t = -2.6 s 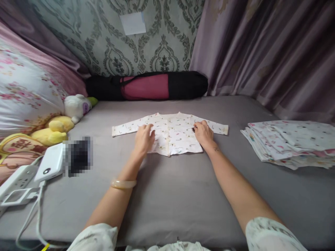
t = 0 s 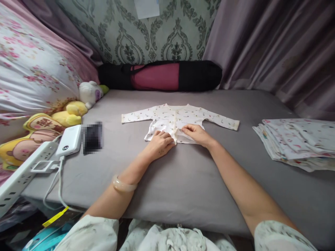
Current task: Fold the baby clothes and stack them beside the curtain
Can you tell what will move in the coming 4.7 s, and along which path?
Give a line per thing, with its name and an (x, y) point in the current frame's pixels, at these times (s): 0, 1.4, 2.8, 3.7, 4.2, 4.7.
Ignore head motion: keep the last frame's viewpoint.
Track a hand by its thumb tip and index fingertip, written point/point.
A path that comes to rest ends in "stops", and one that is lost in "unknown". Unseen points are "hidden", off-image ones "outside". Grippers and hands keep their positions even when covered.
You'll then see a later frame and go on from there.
left hand: (175, 144)/(174, 144) (165, 133)/(165, 138) (171, 137)/(167, 127) (172, 130)/(167, 126) (187, 119)/(184, 113) (189, 120)/(184, 113)
right hand: (181, 129)/(181, 132) (177, 135)/(177, 141) (174, 137)/(174, 128) (185, 129)/(190, 121) (186, 130)/(191, 122) (193, 124)/(193, 120)

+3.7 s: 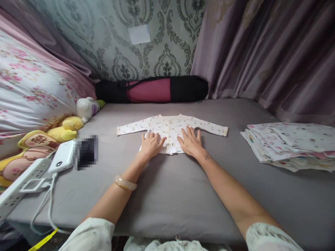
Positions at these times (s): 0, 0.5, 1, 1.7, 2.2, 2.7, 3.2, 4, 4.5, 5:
left hand: (165, 139)/(161, 136) (180, 128)/(177, 123) (182, 129)/(177, 123) (182, 129)/(177, 123) (182, 129)/(178, 123) (183, 125)/(182, 124) (192, 126)/(192, 120) (197, 128)/(193, 119) (183, 119)/(181, 115) (167, 116)/(165, 115)
right hand: (178, 138)/(182, 130) (179, 138)/(184, 131) (186, 133)/(185, 128) (225, 133)/(223, 132) (216, 110)/(215, 108) (218, 106)/(219, 106) (223, 104)/(221, 106) (202, 98)/(200, 100) (192, 102)/(190, 104) (167, 117)/(164, 116)

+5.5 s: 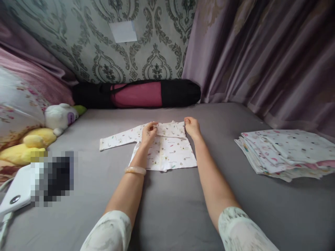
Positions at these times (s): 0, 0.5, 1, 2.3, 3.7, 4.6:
left hand: (157, 129)/(159, 125) (153, 132)/(157, 126) (153, 133)/(157, 128) (153, 131)/(154, 131) (142, 130)/(143, 129) (115, 134)/(111, 133)
right hand: (187, 120)/(183, 119) (171, 131)/(175, 125) (173, 130)/(178, 124) (162, 133)/(164, 127) (162, 125)/(170, 121) (145, 131)/(148, 125)

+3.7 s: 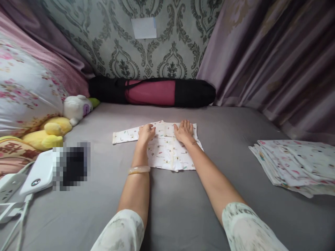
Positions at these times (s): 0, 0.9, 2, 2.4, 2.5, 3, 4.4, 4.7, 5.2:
left hand: (154, 128)/(155, 128) (128, 130)/(124, 129) (117, 119)/(117, 121) (127, 108)/(127, 112) (131, 107)/(131, 111) (131, 106)/(130, 111) (153, 136)/(155, 123) (155, 137)/(156, 125) (159, 130)/(161, 122)
right hand: (174, 125)/(182, 121) (156, 130)/(159, 123) (149, 138)/(150, 127) (148, 140)/(149, 124) (148, 140)/(150, 124) (147, 139)/(150, 124) (178, 126)/(175, 126) (182, 130)/(181, 129) (184, 129)/(182, 125)

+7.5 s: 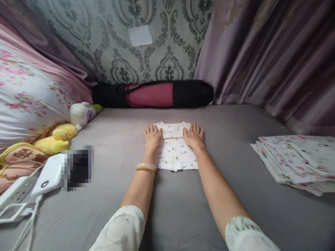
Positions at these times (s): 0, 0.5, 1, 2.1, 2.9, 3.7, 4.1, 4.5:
white patterned baby shirt: (173, 146) (175, 145) (173, 145) (173, 148) (174, 134) stops
left hand: (161, 129)/(155, 126) (159, 128)/(153, 125) (151, 147)/(146, 153) (146, 156)/(149, 153) (151, 127)/(152, 128) (151, 127)/(151, 128) (160, 125)/(158, 122) (171, 131)/(170, 126)
right hand: (186, 128)/(192, 124) (189, 128)/(194, 125) (198, 148)/(198, 142) (202, 154)/(199, 153) (197, 128)/(195, 127) (197, 127)/(197, 125) (187, 126)/(186, 119) (173, 134)/(171, 127)

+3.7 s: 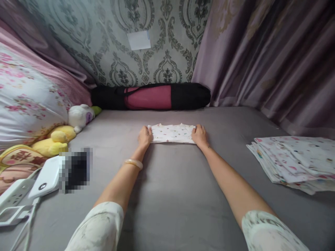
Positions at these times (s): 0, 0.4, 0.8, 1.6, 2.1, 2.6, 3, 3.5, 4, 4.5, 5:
left hand: (150, 128)/(149, 129) (158, 127)/(156, 124) (170, 133)/(169, 128) (164, 132)/(159, 127) (157, 131)/(153, 127) (158, 127)/(154, 122) (162, 132)/(158, 127) (166, 134)/(163, 128) (170, 134)/(168, 129) (162, 127)/(161, 123) (149, 129)/(150, 124)
right hand: (194, 129)/(195, 127) (185, 127)/(184, 121) (172, 136)/(169, 128) (177, 133)/(179, 127) (185, 131)/(189, 126) (183, 129)/(185, 122) unknown

